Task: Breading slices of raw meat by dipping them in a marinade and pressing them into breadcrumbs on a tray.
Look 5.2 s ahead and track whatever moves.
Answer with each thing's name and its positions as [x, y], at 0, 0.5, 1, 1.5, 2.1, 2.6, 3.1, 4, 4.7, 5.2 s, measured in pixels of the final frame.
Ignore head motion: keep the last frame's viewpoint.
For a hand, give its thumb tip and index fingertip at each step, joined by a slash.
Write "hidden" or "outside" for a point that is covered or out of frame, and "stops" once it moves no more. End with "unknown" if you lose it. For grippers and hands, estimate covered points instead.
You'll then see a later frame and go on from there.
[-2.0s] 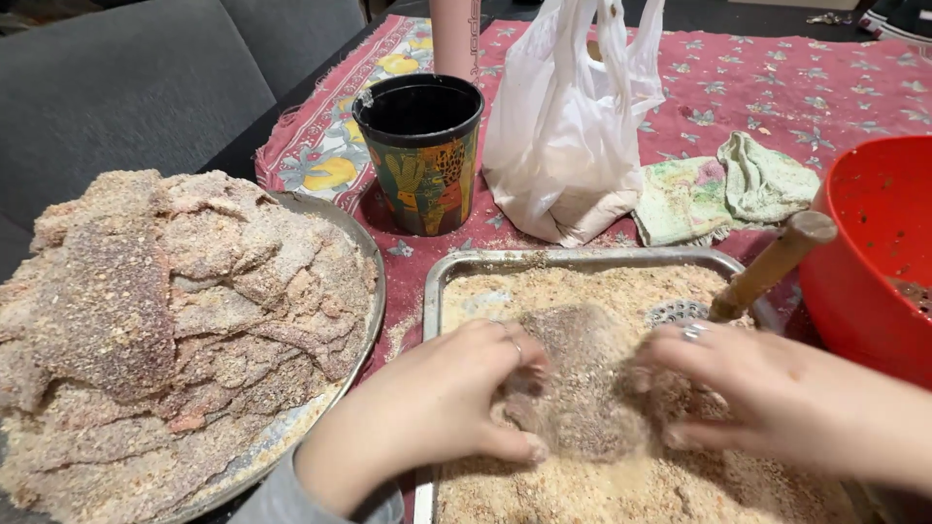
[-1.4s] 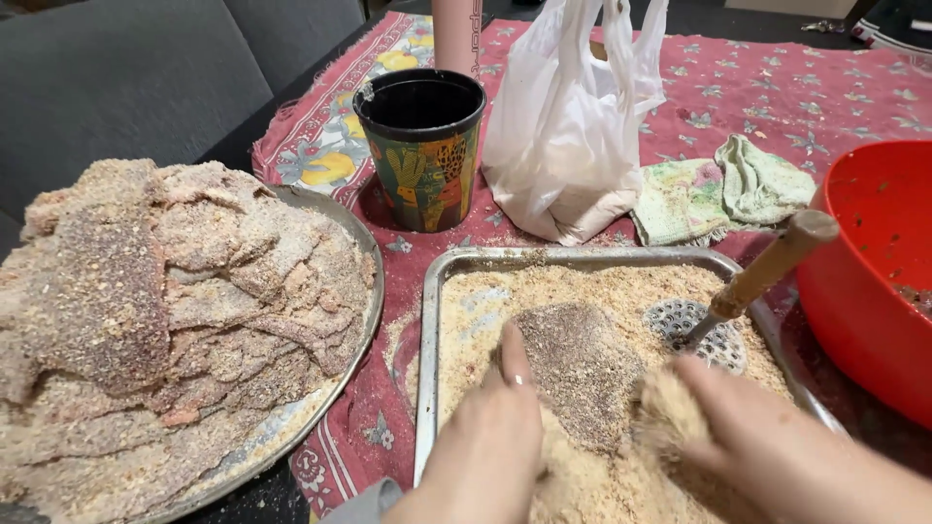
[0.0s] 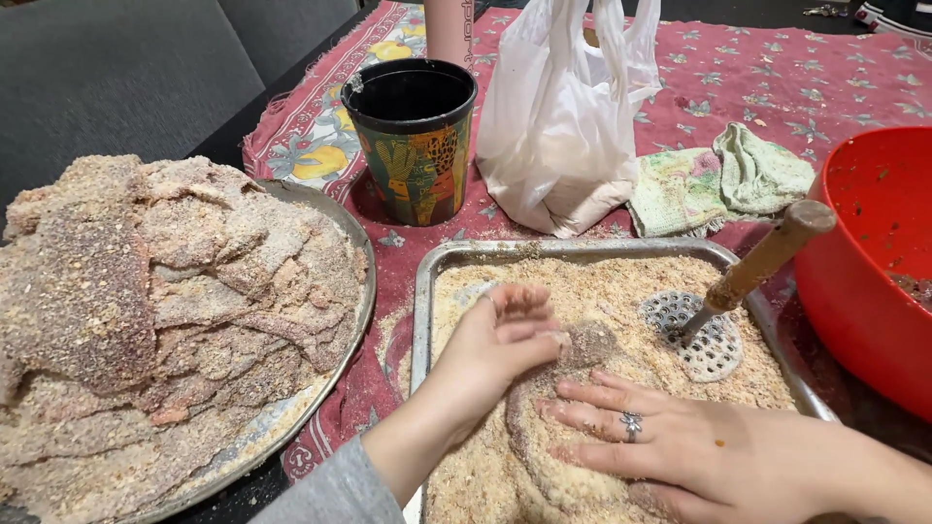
left hand: [553, 341]/[540, 300] [506, 305]/[509, 281] [554, 351]/[532, 309] [509, 305]/[501, 264] [491, 300]/[494, 271] [485, 303]/[495, 278] stops
right hand: [645, 492]/[555, 441] [610, 305]/[583, 268] [601, 365]/[577, 289] [610, 369]/[586, 338] [573, 440]/[521, 367] [589, 502]/[524, 476] [584, 512]/[508, 441] [577, 421]/[539, 334] [677, 463]/[664, 428] [709, 504]/[695, 489]

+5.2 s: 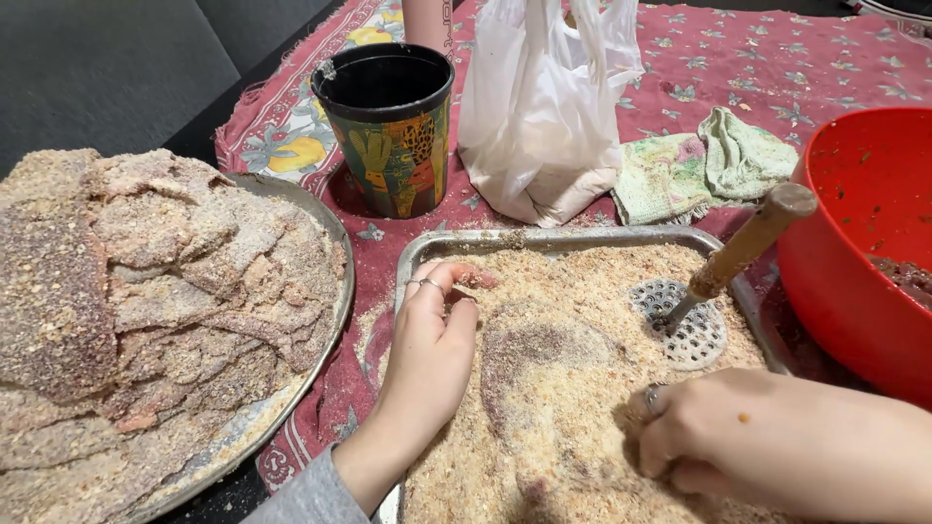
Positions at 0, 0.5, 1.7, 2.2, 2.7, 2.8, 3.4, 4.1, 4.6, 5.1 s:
breaded meat slice: [550, 389] [550, 389] [550, 389] [547, 380] [563, 257] [585, 268] [536, 361] stops
left hand: [466, 301]/[472, 275] [464, 303]/[467, 278] [467, 306]/[485, 288] [514, 336]/[486, 302] [529, 284]/[514, 234] [528, 298]/[518, 250] [470, 364]/[432, 373] [575, 473]/[480, 403] [498, 475]/[473, 392] [536, 350]/[528, 315]
right hand: [695, 500]/[681, 485] [726, 511]/[716, 452] [606, 427]/[594, 409] [582, 363]/[546, 317] [633, 257]/[613, 205] [635, 295]/[620, 264] [649, 336]/[627, 288] [626, 490]/[617, 397] [647, 431]/[629, 364] [628, 457]/[585, 420]

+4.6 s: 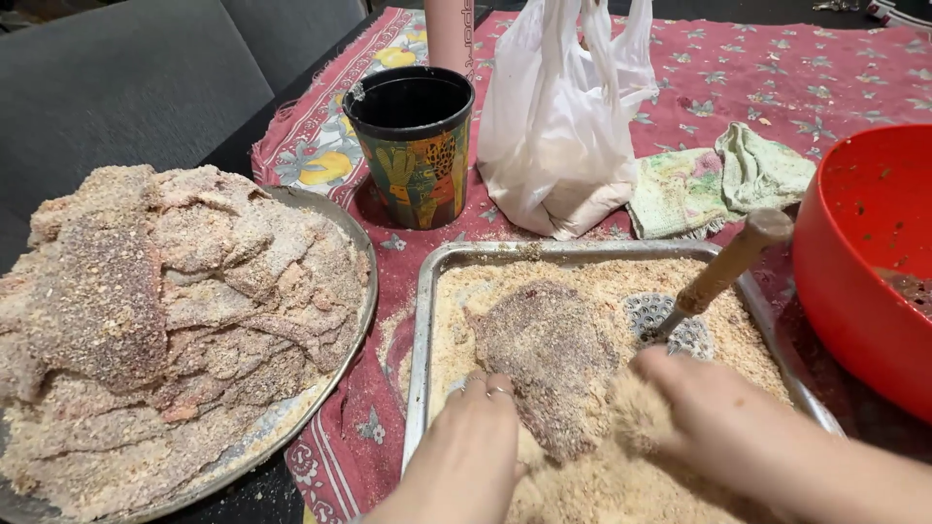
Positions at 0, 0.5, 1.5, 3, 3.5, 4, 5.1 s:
breaded meat slice: [548, 364] [548, 364] [548, 364] [603, 286] [561, 365] stops
left hand: [508, 472]/[487, 392] [547, 351]/[541, 319] [537, 320]/[523, 296] [532, 313]/[531, 275] [510, 483]/[476, 395] [568, 428]/[565, 336] [502, 318]/[485, 283]
right hand: [657, 439]/[642, 372] [635, 460]/[594, 423] [618, 342]/[615, 292] [675, 328]/[668, 304] [666, 472]/[673, 380] [646, 440]/[622, 392] [575, 477]/[533, 384]

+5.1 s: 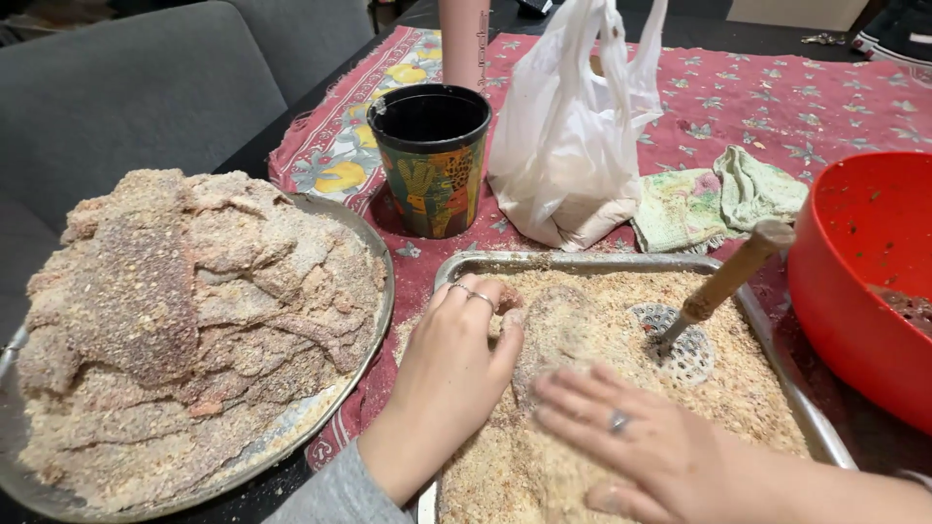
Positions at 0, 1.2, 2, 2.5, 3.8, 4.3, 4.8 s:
breaded meat slice: [571, 371] [583, 326] [559, 365] [559, 365] [559, 365] [574, 339] [566, 338]
left hand: [513, 326]/[496, 293] [553, 362]/[538, 294] [546, 477]/[512, 399] [549, 485]/[500, 427] [505, 336]/[495, 305] [540, 341]/[548, 333] [519, 345]/[517, 313]
right hand: [584, 479]/[543, 389] [607, 317]/[581, 281] [718, 473]/[695, 438] [648, 482]/[663, 428] [580, 363]/[568, 313] [620, 355]/[590, 320] [673, 467]/[667, 396]

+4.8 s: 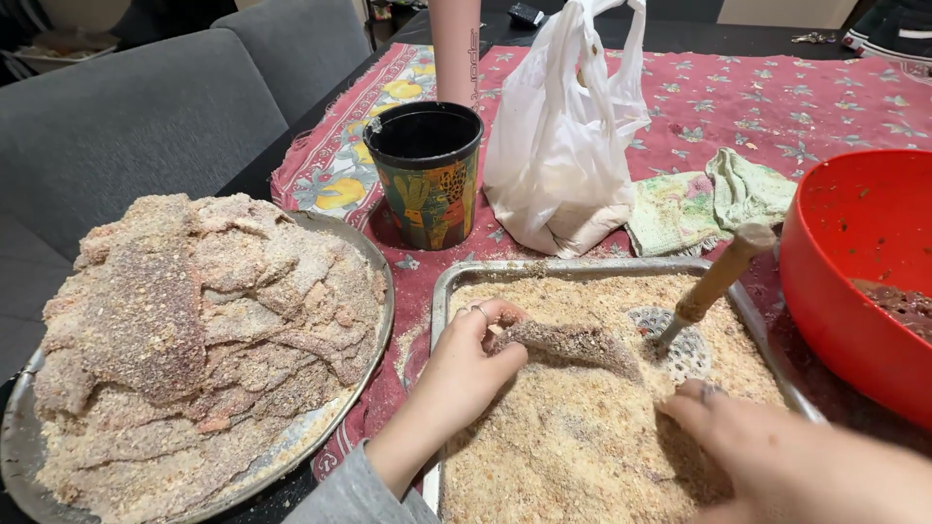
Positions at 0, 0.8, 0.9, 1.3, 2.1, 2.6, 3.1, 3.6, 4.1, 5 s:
breaded meat slice: [568, 345] [581, 367] [581, 369] [580, 366] [596, 334] [578, 388] stops
left hand: [522, 352]/[519, 320] [571, 382]/[554, 350] [572, 380]/[555, 354] [563, 373]/[550, 340] [547, 372]/[538, 352] [559, 438]/[524, 350] [561, 442]/[518, 331] [578, 487]/[527, 340] [571, 430]/[564, 381] [559, 409]/[551, 373]
right hand: [679, 474]/[672, 401] [597, 359]/[585, 356] [602, 365]/[581, 357] [626, 371]/[614, 347] [670, 368]/[662, 351] [595, 428]/[577, 328] [616, 414]/[607, 299] [692, 500]/[675, 431] [706, 485]/[649, 434] [659, 427]/[626, 377]

